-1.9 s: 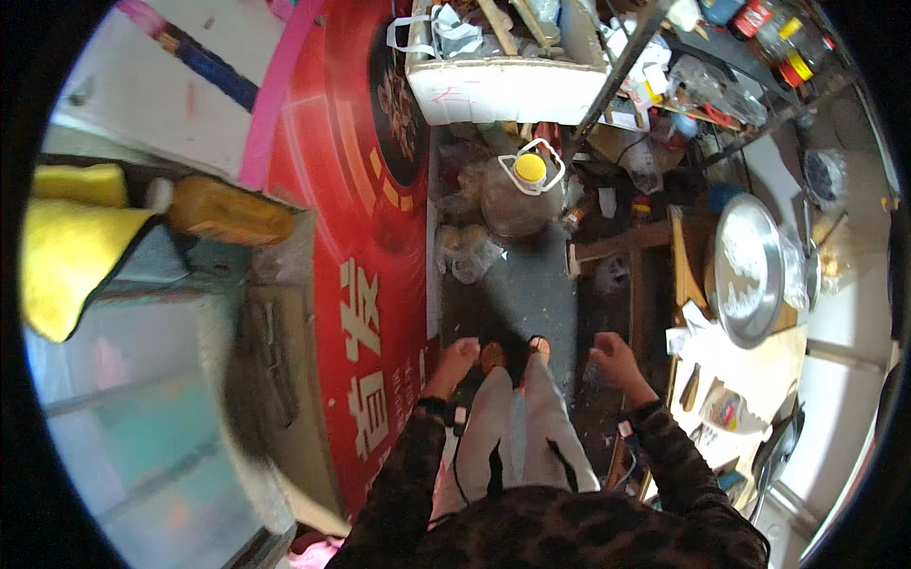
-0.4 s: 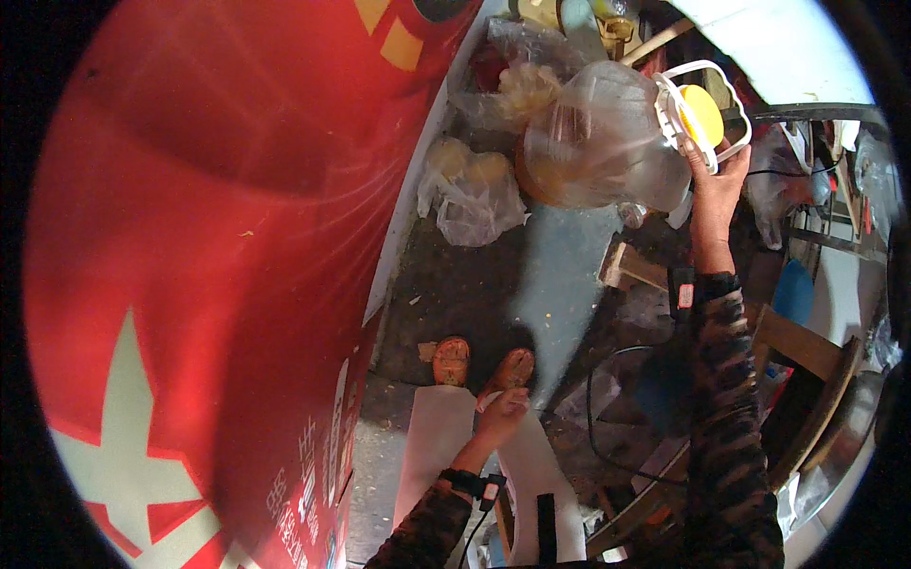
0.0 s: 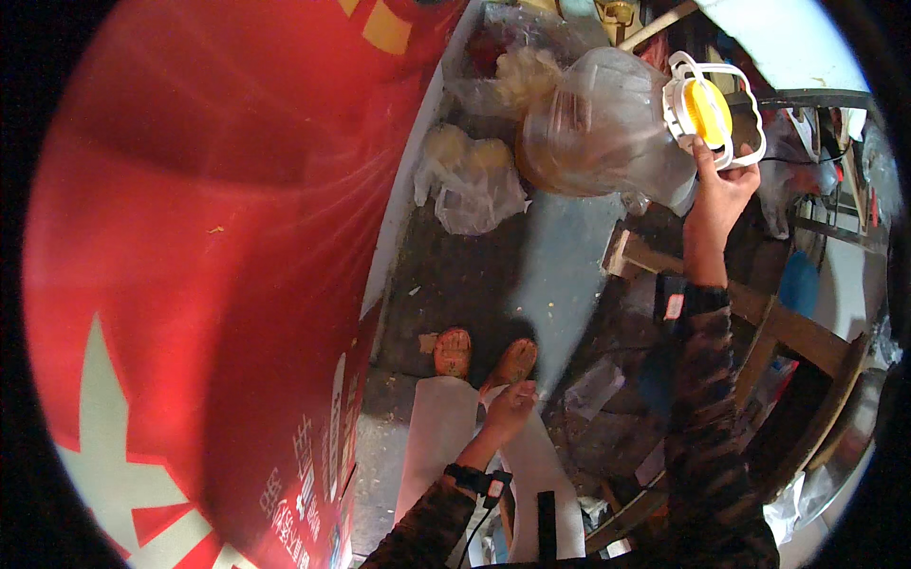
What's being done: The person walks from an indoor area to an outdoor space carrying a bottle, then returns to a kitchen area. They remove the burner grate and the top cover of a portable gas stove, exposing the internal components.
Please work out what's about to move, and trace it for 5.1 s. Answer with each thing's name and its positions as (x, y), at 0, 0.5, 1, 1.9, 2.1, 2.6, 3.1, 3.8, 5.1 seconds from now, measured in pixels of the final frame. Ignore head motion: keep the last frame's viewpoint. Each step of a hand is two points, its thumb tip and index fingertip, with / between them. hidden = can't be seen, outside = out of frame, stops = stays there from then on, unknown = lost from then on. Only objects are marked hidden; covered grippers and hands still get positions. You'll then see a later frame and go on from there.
large clear oil jug with yellow cap: (619, 125) (614, 196) (599, 220) (594, 230) (601, 215) (623, 131) (596, 131) stops
left hand: (532, 398)/(532, 386) (504, 412)/(509, 402) (507, 345)/(490, 295) (514, 416)/(501, 375) (509, 415)/(494, 379) (508, 414)/(497, 380) (482, 405)/(467, 372) (453, 409)/(450, 376) (766, 567)/(779, 539)
right hand: (698, 140)/(740, 144) (638, 298)/(678, 300) (591, 345)/(626, 342) (598, 358)/(634, 350) (618, 328)/(659, 322) (659, 135)/(711, 141) (497, 367)/(515, 344) (478, 447)/(489, 424) outside

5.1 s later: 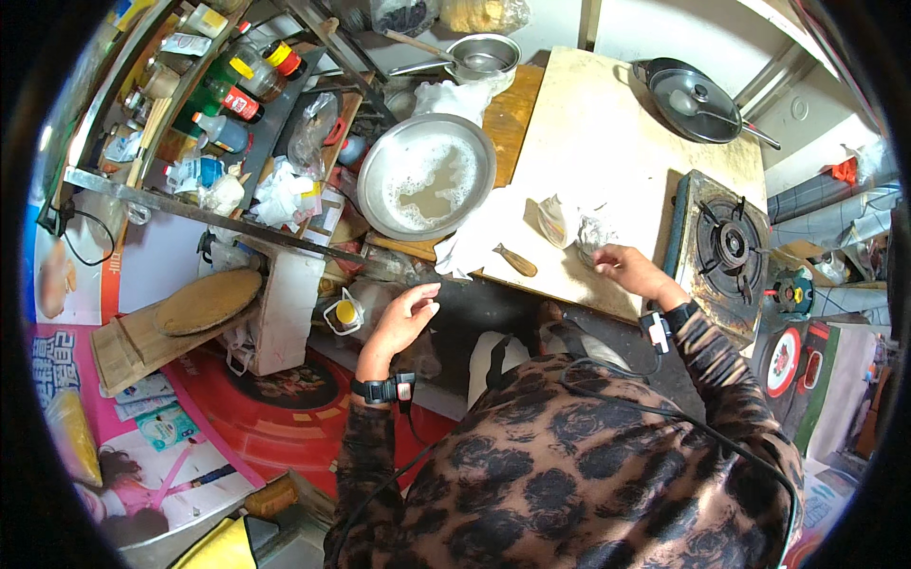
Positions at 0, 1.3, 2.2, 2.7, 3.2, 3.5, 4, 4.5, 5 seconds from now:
black pronged burner grate: (730, 242) (730, 242) (715, 240) (719, 239) (776, 239) (782, 364) (644, 434) (655, 425) (678, 429)
left hand: (433, 309)/(435, 289) (407, 251)/(422, 235) (510, 281)/(517, 268) (508, 274)/(514, 259) (498, 286)/(509, 271) (512, 297)/(526, 286) (583, 340)/(591, 331) (688, 364)/(694, 356) (759, 330)/(762, 316)
right hand: (600, 269)/(595, 260) (566, 250)/(588, 221) (736, 297)/(743, 300) (756, 284)/(760, 290) (804, 283)/(802, 294) (781, 403)/(775, 413) (656, 457)/(654, 461) (669, 456)/(664, 459) (700, 453)/(698, 455)

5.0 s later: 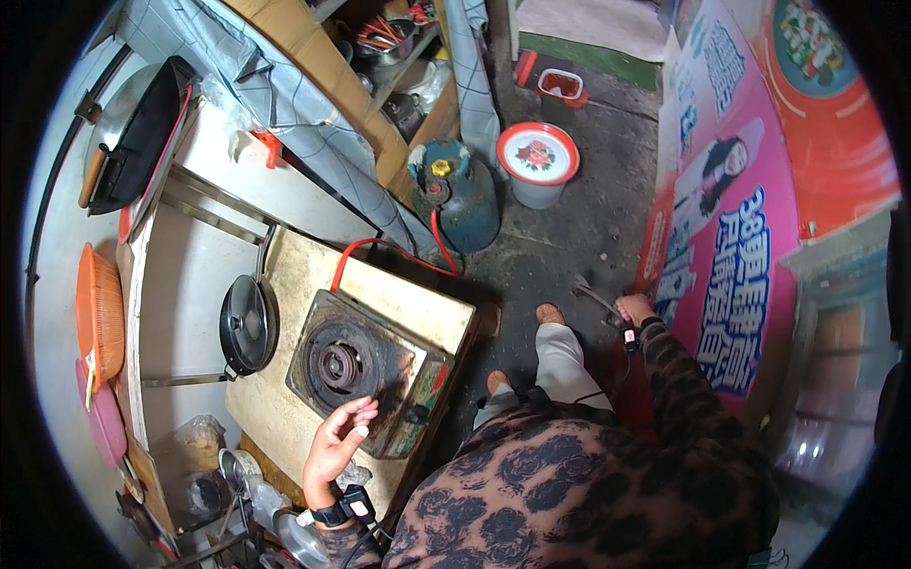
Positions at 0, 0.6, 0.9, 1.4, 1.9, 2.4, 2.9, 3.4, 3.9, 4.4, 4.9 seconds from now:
black pronged burner grate: (598, 303) (660, 164) (638, 161) (603, 157) stops
left hand: (368, 427)/(367, 399) (412, 324)/(408, 303) (414, 309)/(407, 290) (422, 306)/(413, 285) (419, 354)/(407, 332) (341, 468)/(331, 455) (363, 513)/(357, 505) (372, 517)/(364, 508) (365, 514)/(358, 504) (362, 507)/(356, 496) (365, 461)/(360, 447)
right hand: (617, 302)/(619, 306) (654, 154)/(657, 157) (639, 150)/(644, 160) (643, 193)/(651, 192) (622, 176)/(628, 174) (553, 192)/(559, 189) (420, 303)/(411, 297) (358, 362)/(351, 357) stops

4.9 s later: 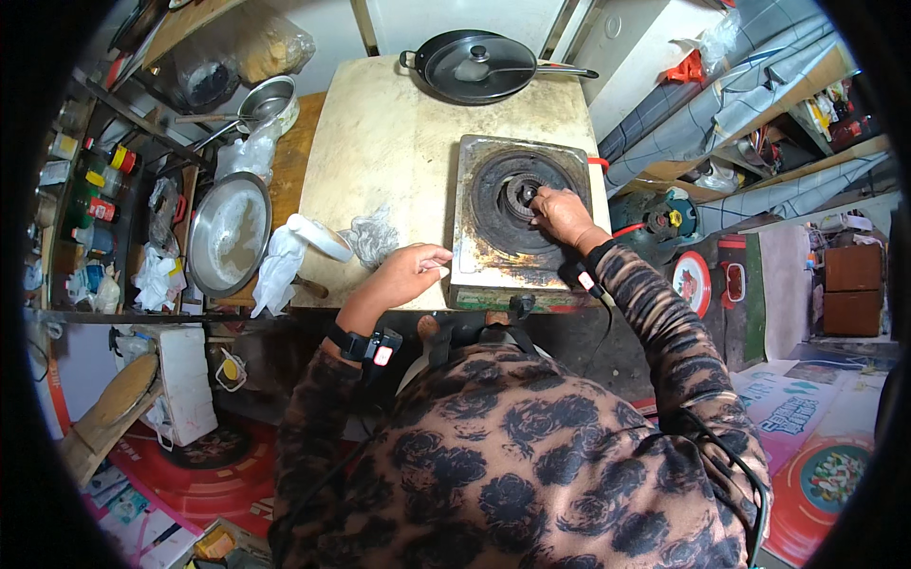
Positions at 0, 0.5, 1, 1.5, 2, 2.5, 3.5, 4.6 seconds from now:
left hand: (439, 272)/(449, 258) (491, 194)/(482, 193) (502, 192)/(490, 187) (495, 188)/(486, 184) (495, 189)/(487, 185) (498, 190)/(485, 186) (495, 193)/(482, 187) (498, 202)/(492, 196)
right hand: (537, 222)/(538, 213) (544, 190)/(547, 198) (533, 192)/(538, 198) (526, 190)/(530, 198) (529, 193)/(532, 199) (534, 194)/(537, 203) (533, 194)/(534, 198) (539, 208)/(544, 201)

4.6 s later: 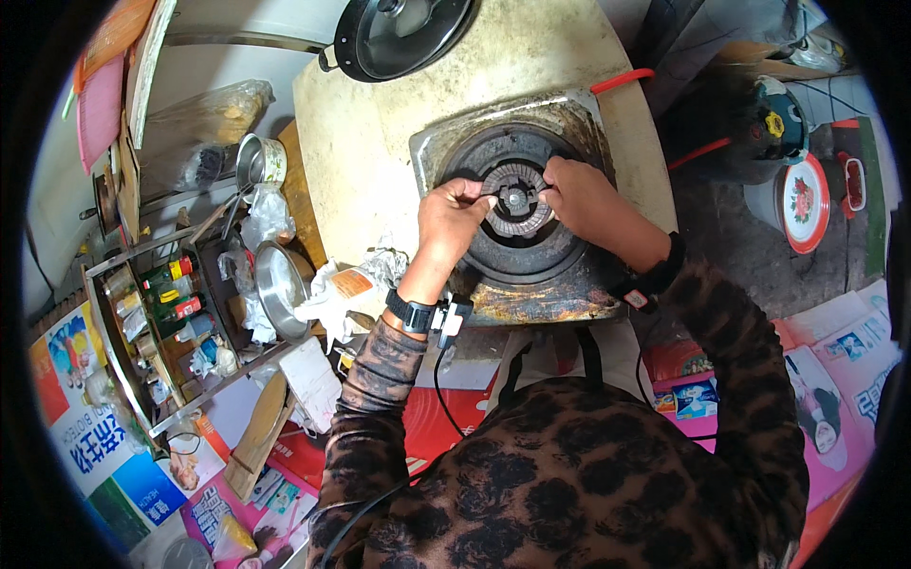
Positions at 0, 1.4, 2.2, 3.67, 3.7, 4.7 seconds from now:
portable gas stove: (518, 211) (533, 213) (535, 217) (523, 217) (524, 218) (533, 200)
left hand: (491, 201)/(482, 193) (515, 236)/(509, 214) (514, 231)/(507, 215) (443, 271)/(417, 237) (443, 271)/(416, 237) (515, 270)/(508, 237)
right hand: (544, 197)/(552, 182) (609, 206)/(612, 176) (599, 221)/(609, 194) (624, 254)/(610, 256) (622, 255)/(610, 256) (631, 215)/(614, 240)

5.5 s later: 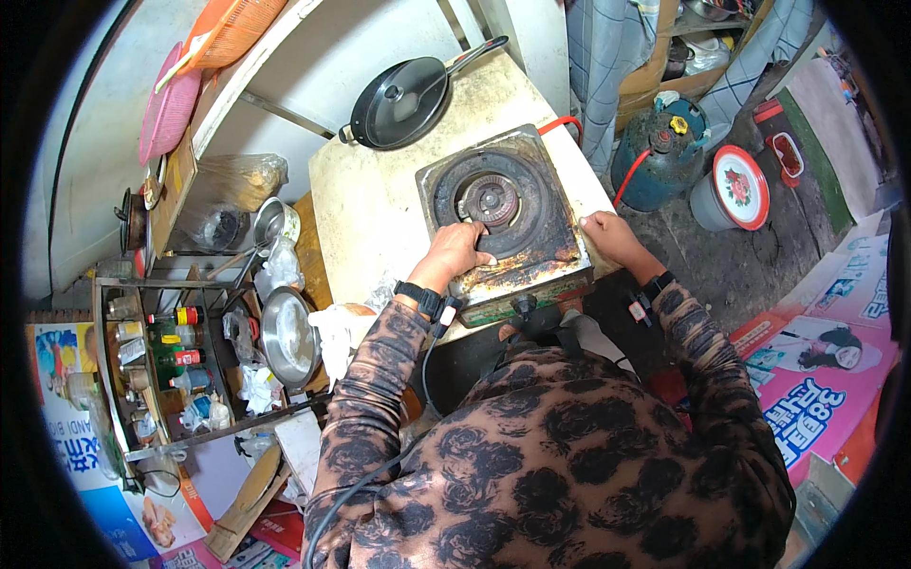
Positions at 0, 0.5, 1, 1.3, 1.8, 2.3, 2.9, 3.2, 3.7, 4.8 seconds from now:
dark ring-shaped stove top cover: (491, 203) (509, 190) (636, 229) (726, 269) (778, 314) (808, 284) (828, 262) (822, 275) (863, 117) hidden
left hand: (491, 261)/(481, 232) (500, 262)/(496, 229) (597, 297)/(616, 241) (647, 289)/(663, 243) (729, 227)/(723, 196) (725, 164)/(708, 148) (724, 154)/(710, 141) (760, 168)/(746, 158) (778, 199)/(760, 190) (702, 309)/(676, 299)
right hand: (583, 222)/(589, 228) (578, 211)/(569, 216) (674, 269)/(672, 270) (737, 310)/(735, 311) (778, 337)/(775, 339) (809, 307)/(807, 309) (829, 282)/(827, 283) (827, 289)/(824, 290) (865, 139)/(862, 143) (760, 177)/(756, 174)

